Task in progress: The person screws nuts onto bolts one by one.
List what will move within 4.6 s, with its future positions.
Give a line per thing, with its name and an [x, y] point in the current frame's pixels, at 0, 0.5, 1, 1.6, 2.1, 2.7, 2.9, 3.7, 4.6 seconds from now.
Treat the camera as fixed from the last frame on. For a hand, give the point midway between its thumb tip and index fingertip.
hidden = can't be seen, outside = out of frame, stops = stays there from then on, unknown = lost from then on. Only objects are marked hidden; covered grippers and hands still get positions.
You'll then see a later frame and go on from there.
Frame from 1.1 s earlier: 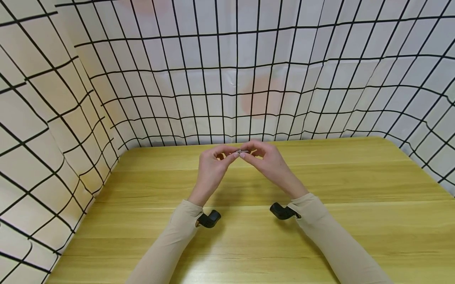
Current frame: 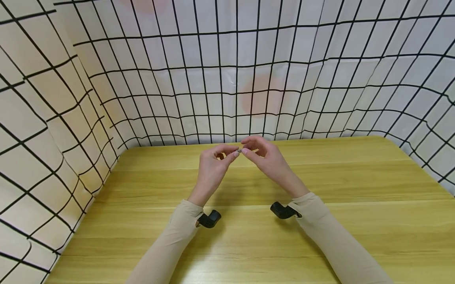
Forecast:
right hand: [250, 148] [249, 153] [249, 152] [250, 151] [249, 153] [249, 151] [249, 150] [250, 153] [251, 158]

